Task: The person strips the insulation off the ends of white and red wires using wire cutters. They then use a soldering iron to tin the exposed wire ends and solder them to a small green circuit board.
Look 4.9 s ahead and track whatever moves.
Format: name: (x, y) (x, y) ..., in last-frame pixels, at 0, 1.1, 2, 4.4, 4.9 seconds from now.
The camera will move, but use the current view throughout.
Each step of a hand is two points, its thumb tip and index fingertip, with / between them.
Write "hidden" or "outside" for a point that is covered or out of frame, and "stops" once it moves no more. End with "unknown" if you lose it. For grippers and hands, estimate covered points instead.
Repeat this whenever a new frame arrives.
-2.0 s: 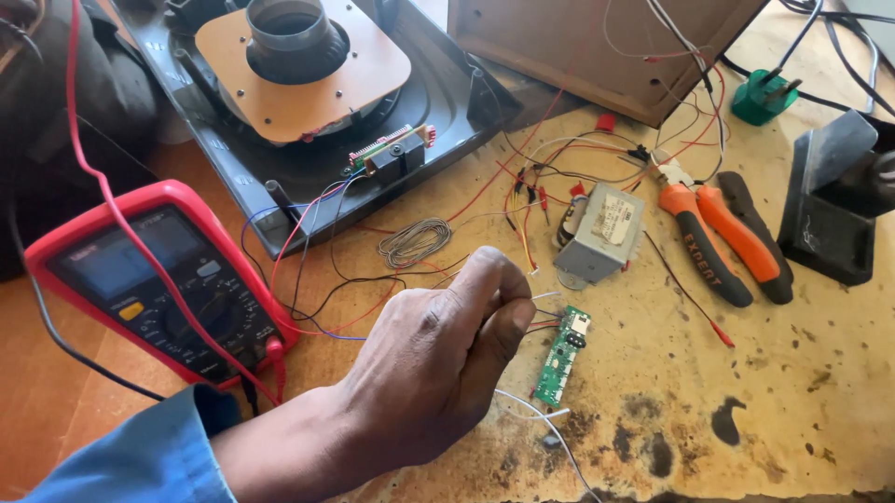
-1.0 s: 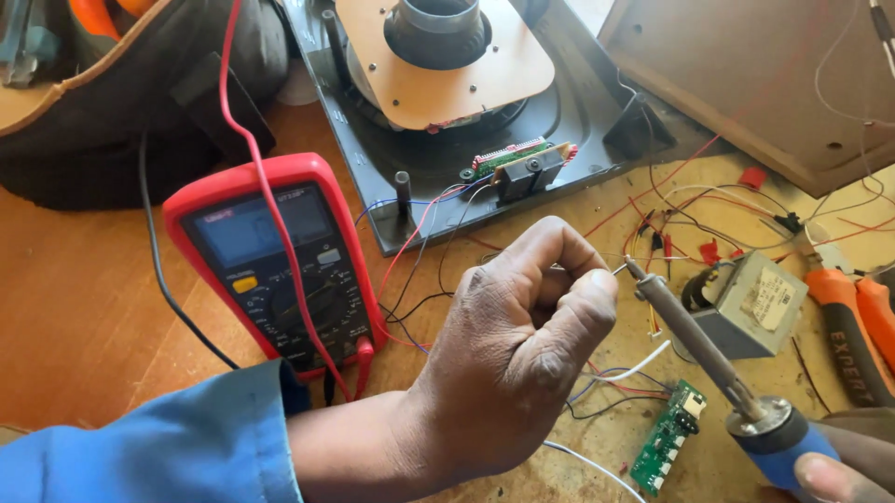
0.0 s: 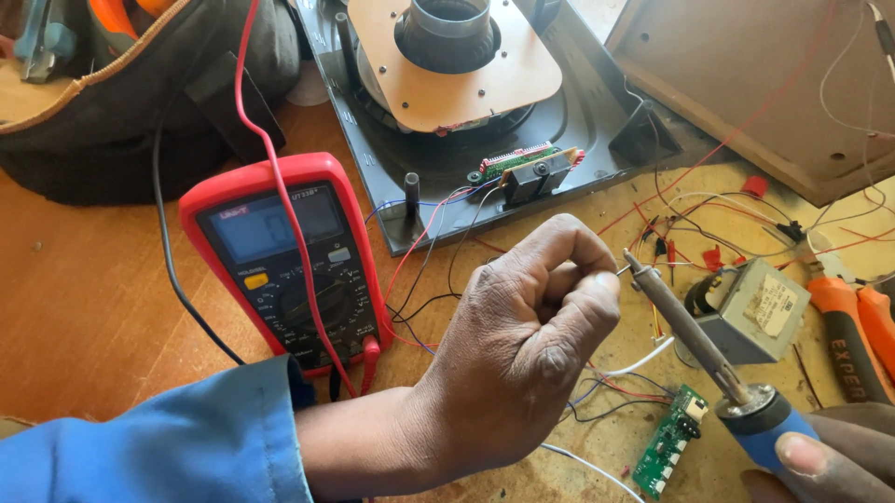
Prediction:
soldering iron with blue handle: (758, 416) (826, 353) outside hidden hidden
white wire: (576, 397) (673, 495) (657, 472) (564, 457) (573, 457)
thin pale reddish wire: (621, 271) (646, 404) (695, 361) hidden hidden
left hand: (611, 285)/(601, 309) (690, 411)/(675, 423) (677, 375)/(648, 394) (642, 281)/(628, 313) (651, 288)/(634, 320)
right hand: outside/(882, 279) (737, 410)/(803, 392) (851, 379)/outside unknown

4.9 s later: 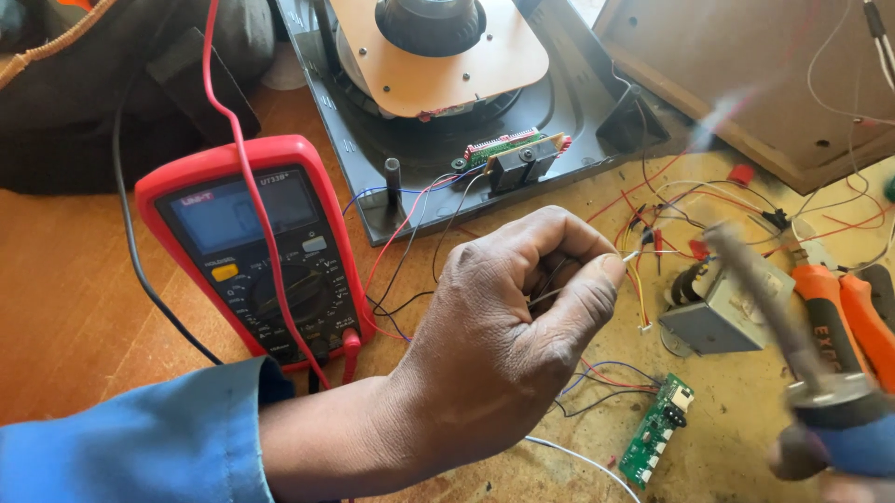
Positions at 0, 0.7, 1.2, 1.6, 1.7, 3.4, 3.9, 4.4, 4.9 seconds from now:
soldering iron with blue handle: hidden (822, 352) (791, 356) (811, 382) (818, 382) hidden hidden (886, 377) (779, 367)
white wire: (543, 442) (601, 500) (611, 399) (627, 404) (630, 404) (551, 312) (551, 313) (569, 345) (598, 400)
thin pale reddish wire: hidden hidden hidden hidden hidden (548, 295) (551, 296) (580, 344) (605, 383)
left hand: (622, 269)/(605, 302) (687, 390)/(671, 402) (688, 400)/(678, 409) (689, 417)/(685, 434) (689, 419)/(685, 432) (618, 310)/(589, 334) (618, 309)/(593, 334) (639, 355)/(609, 369) (658, 412)/(643, 425)

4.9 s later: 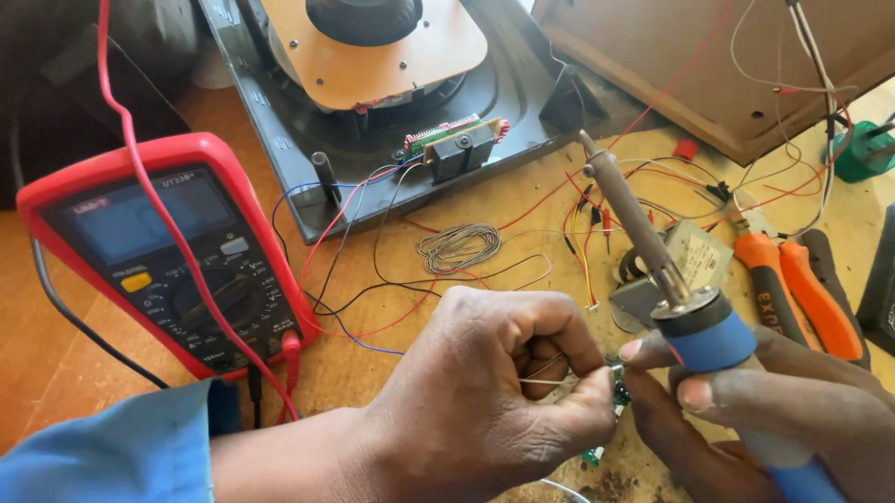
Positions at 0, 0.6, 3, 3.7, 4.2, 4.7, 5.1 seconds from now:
soldering iron with blue handle: (708, 335) (893, 209) (851, 342) (704, 368) (818, 283) (877, 239) (830, 241)
white wire: (543, 381) (550, 417) (541, 365) (575, 410) (569, 427) (520, 415) (519, 417)
thin pale reddish wire: (548, 365) hidden hidden (583, 393) (581, 407) (583, 194) (591, 211)
left hand: (600, 389)/(584, 402) (608, 410)/(583, 426) (609, 349)/(591, 364) (635, 412)/(620, 409) (640, 412)/(629, 421) (543, 215)/(577, 202) (574, 244)/(581, 211)
right hand: (644, 355)/(688, 280) (779, 295)/(791, 295) (758, 405)/(828, 407) (656, 432)/(686, 395) (850, 293)/(846, 279) (871, 364)/(858, 298) (735, 290)/(806, 255)

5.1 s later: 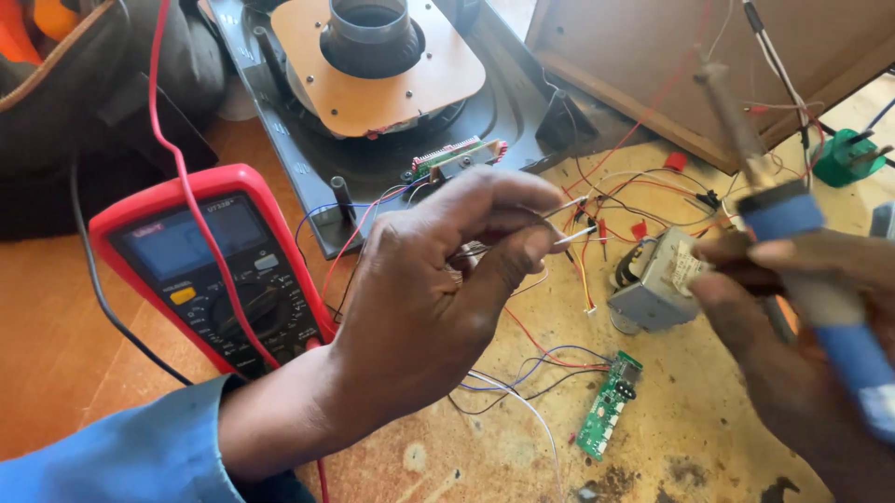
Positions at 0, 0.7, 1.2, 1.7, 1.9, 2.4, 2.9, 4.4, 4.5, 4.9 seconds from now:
soldering iron with blue handle: (786, 231) (657, 190) (742, 219) (714, 239) (716, 223) (689, 235) (706, 222) (752, 241) (755, 241) (761, 240)
white wire: (506, 388) (496, 431) (500, 472) (494, 466) (485, 461) (474, 454) (480, 305) (542, 446) stops
thin pale reddish wire: (562, 207) (577, 267) (607, 266) (599, 306) (603, 309) (570, 306) (573, 281) (601, 287) (607, 290) (598, 283)
left hand: (549, 235)/(555, 208) (551, 276)/(568, 284) (602, 337)/(619, 265) (599, 325)/(591, 336) (591, 312)/(579, 329) (568, 270)/(574, 285) (511, 193)/(523, 160) (599, 313)/(584, 328) (600, 318)/(586, 332) (603, 327)/(596, 326)
right hand: (708, 280)/(765, 244) (600, 243)/(640, 204) (638, 283)/(728, 259) (614, 327)/(703, 272) (620, 337)/(715, 246) (610, 319)/(684, 261) (607, 293)/(702, 249) (621, 306)/(741, 273) (623, 306)/(742, 273) (625, 313)/(747, 280)

